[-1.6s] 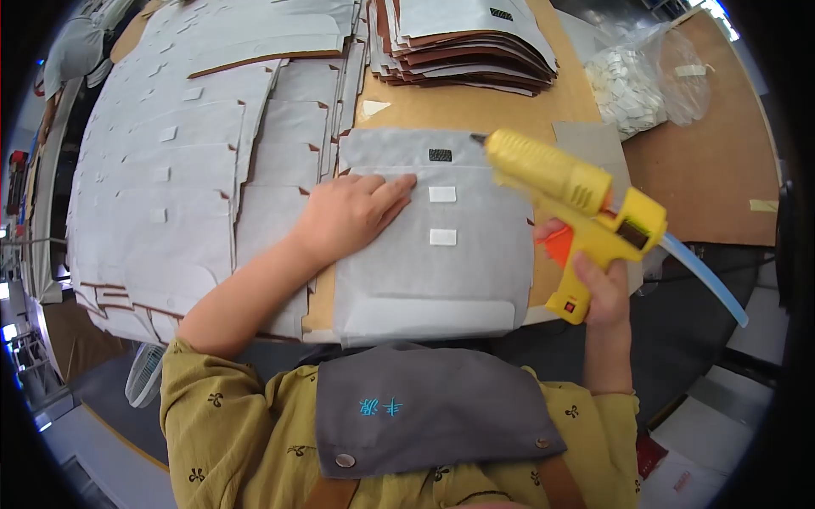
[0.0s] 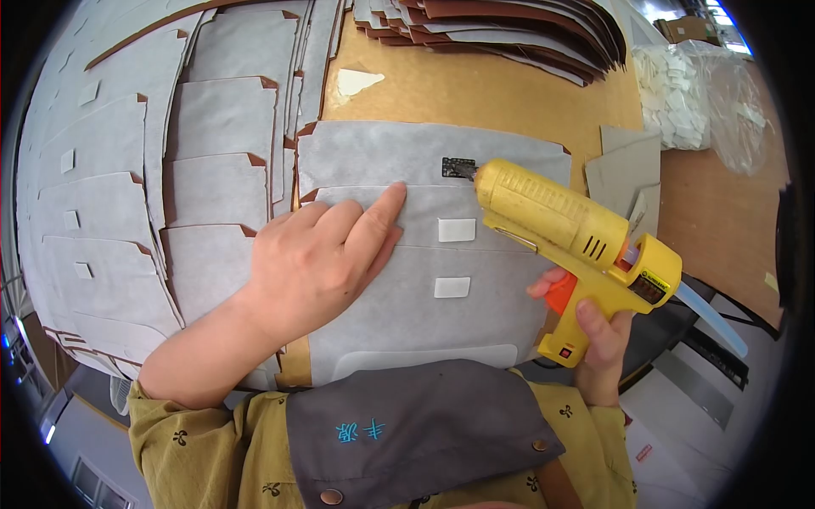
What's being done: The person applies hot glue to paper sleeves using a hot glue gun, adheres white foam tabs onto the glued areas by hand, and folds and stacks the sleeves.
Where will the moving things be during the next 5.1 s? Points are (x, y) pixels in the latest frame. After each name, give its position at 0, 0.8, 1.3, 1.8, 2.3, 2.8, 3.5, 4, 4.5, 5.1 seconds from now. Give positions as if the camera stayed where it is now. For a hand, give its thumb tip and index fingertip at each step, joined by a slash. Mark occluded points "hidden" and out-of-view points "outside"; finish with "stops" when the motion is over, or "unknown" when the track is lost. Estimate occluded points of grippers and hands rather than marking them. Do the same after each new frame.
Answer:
yellow hot glue gun: (588, 248) (590, 246) (591, 245) (592, 244) (576, 235) (586, 236) (576, 242) (589, 247) (576, 240) (590, 236)

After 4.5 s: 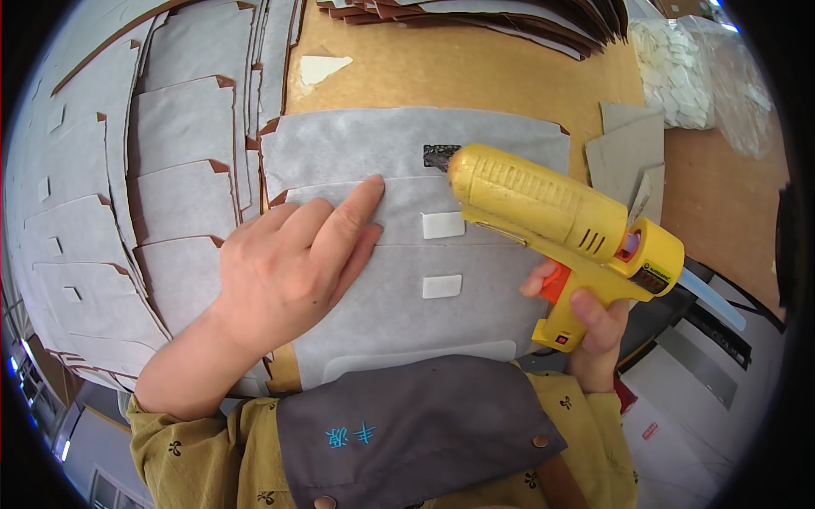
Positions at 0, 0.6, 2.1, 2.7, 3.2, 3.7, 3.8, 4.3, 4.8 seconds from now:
yellow hot glue gun: (578, 235) (593, 229) (582, 229) (594, 234) (625, 238) (638, 222) stops
bunch of white foam tabs: hidden hidden hidden hidden hidden (332, 382) (354, 400) (451, 402) hidden
right hand: (574, 295)/(567, 228) (592, 290)/(575, 235) (578, 293)/(565, 231) (593, 292)/(573, 238) (634, 283)/(602, 238) (642, 256)/(620, 263) (633, 270)/(623, 287) (448, 397)/(476, 399) (470, 199)/(481, 196)

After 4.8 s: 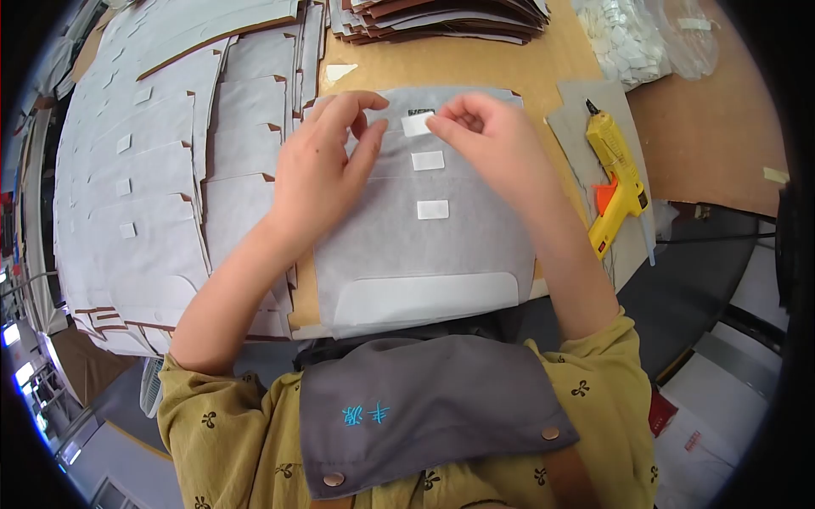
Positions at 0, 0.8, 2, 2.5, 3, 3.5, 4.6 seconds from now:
left hand: (381, 137)/(381, 117) (390, 138)/(409, 122) (371, 117)/(375, 90) (335, 236)/(340, 215) (362, 256)/(362, 240) (342, 239)/(341, 224) (378, 194)/(388, 177)
right hand: (432, 125)/(444, 130) (436, 113)/(448, 113) (419, 103)/(427, 67) (330, 95)/(343, 64) (316, 167)/(323, 139) (476, 145)/(497, 123) (454, 206)/(441, 179)

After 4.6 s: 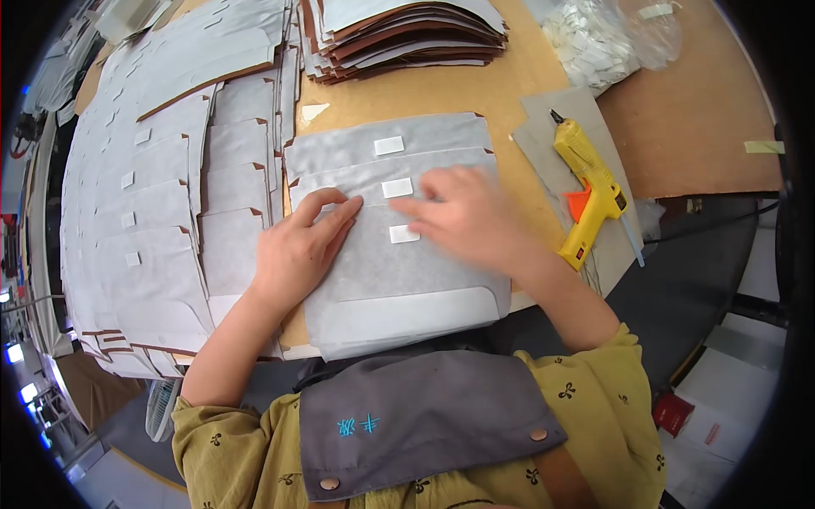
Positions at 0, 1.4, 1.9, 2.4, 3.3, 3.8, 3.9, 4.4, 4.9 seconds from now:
grey and brown sleeve: (392, 182) (394, 183) (396, 220) (402, 295) (387, 196) stops
grey and brown sleeve: (405, 267) (405, 268) (413, 293) (392, 344) (401, 284) (402, 284) (404, 287) (406, 291) (412, 291)
left hand: (350, 222)/(358, 205) (362, 224)/(353, 204) (357, 301)/(370, 287) (346, 328)/(355, 313) (300, 185)/(303, 162) (303, 151)/(296, 136) (301, 144)/(293, 128) (266, 171)/(284, 195) (321, 271)/(303, 241)
right hand: (422, 227)/(406, 204) (436, 168)/(445, 141) (451, 202)/(457, 198) (464, 336)/(470, 348) (435, 114)/(448, 97) (445, 127)/(453, 113) (445, 127)/(449, 113) (465, 135)/(473, 120) (475, 236)/(484, 220)

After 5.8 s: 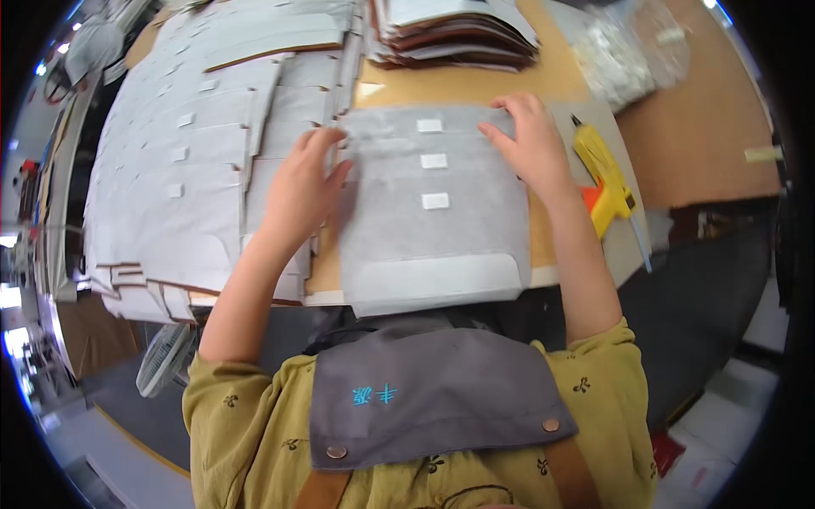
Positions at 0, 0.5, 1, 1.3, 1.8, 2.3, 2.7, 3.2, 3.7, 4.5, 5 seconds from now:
white foam tab: (430, 126) (430, 125) (422, 130) (395, 108) (241, 11) (260, 22) stops
bunch of white foam tabs: hidden hidden hidden hidden hidden hidden hidden (289, 277) (274, 288) hidden hidden
grey and brown sleeve: (429, 123) (425, 125) (418, 126) (394, 105) (240, 9) (259, 21) stops
grey and brown sleeve: (433, 159) (429, 162) (422, 163) (396, 151) (233, 30) (252, 38) stops
grey and brown sleeve: (436, 238) (436, 239) (433, 241) (408, 240) (227, 97) (245, 99) stops
grey and brown sleeve with black patch: hidden outside outside outside outside outside outside outside outside (395, 230) (405, 225)
left hand: (346, 167)/(337, 134) (362, 122)/(351, 114) (354, 197)/(348, 200) (317, 208)/(306, 188) (176, 71)/(172, 66) (173, 72)/(166, 74) (233, 194)/(242, 198) (284, 257)/(301, 224) (275, 252)/(292, 247) (306, 242)/(319, 251) (292, 260)/(293, 256)
right hand: (486, 133)/(503, 111) (487, 108)/(499, 106) (508, 185)/(512, 130) (503, 197)/(491, 152) (297, 42)/(296, 31) (325, 40)/(321, 13) (443, 23)/outside (440, 11)/outside outside (463, 165)/(455, 152) (491, 172)/(492, 141)

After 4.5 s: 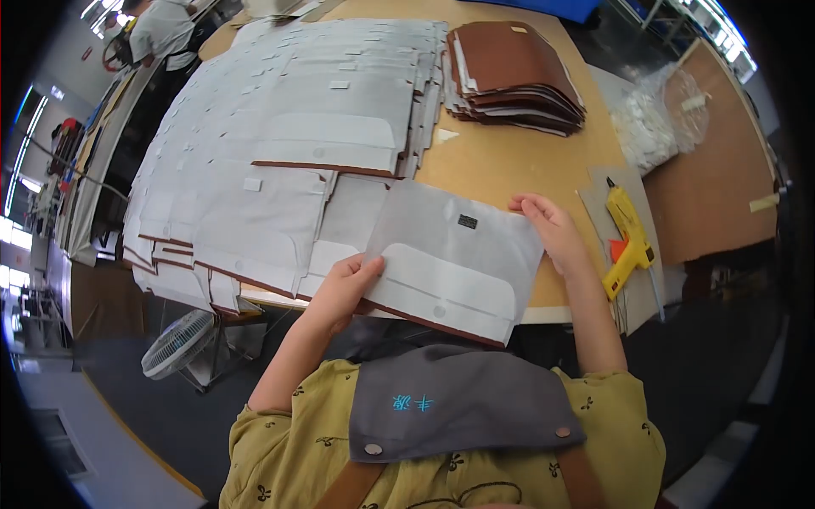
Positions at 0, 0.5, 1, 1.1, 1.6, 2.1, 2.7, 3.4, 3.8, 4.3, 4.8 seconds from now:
bunch of grey and brown sleeves: (374, 32) (374, 32) (374, 32) (374, 32) (374, 32) (374, 32) (365, 29) (296, 80) (286, 85) (280, 60) (296, 45)
left hand: (381, 254)/(388, 266) (368, 268)/(365, 266) (303, 55)/(303, 52) (322, 57)/(323, 50) (336, 71)/(337, 66) stops
right hand: (520, 211)/(513, 200) (542, 219)/(545, 194) (423, 48)/(418, 43) (424, 34)/(420, 29) (437, 24)/(437, 26) (430, 20)/(432, 18) (409, 26)/(417, 29) (342, 92)/(329, 83) (345, 104)/(333, 101) (323, 45)/(326, 45) (384, 7)/(376, 12)

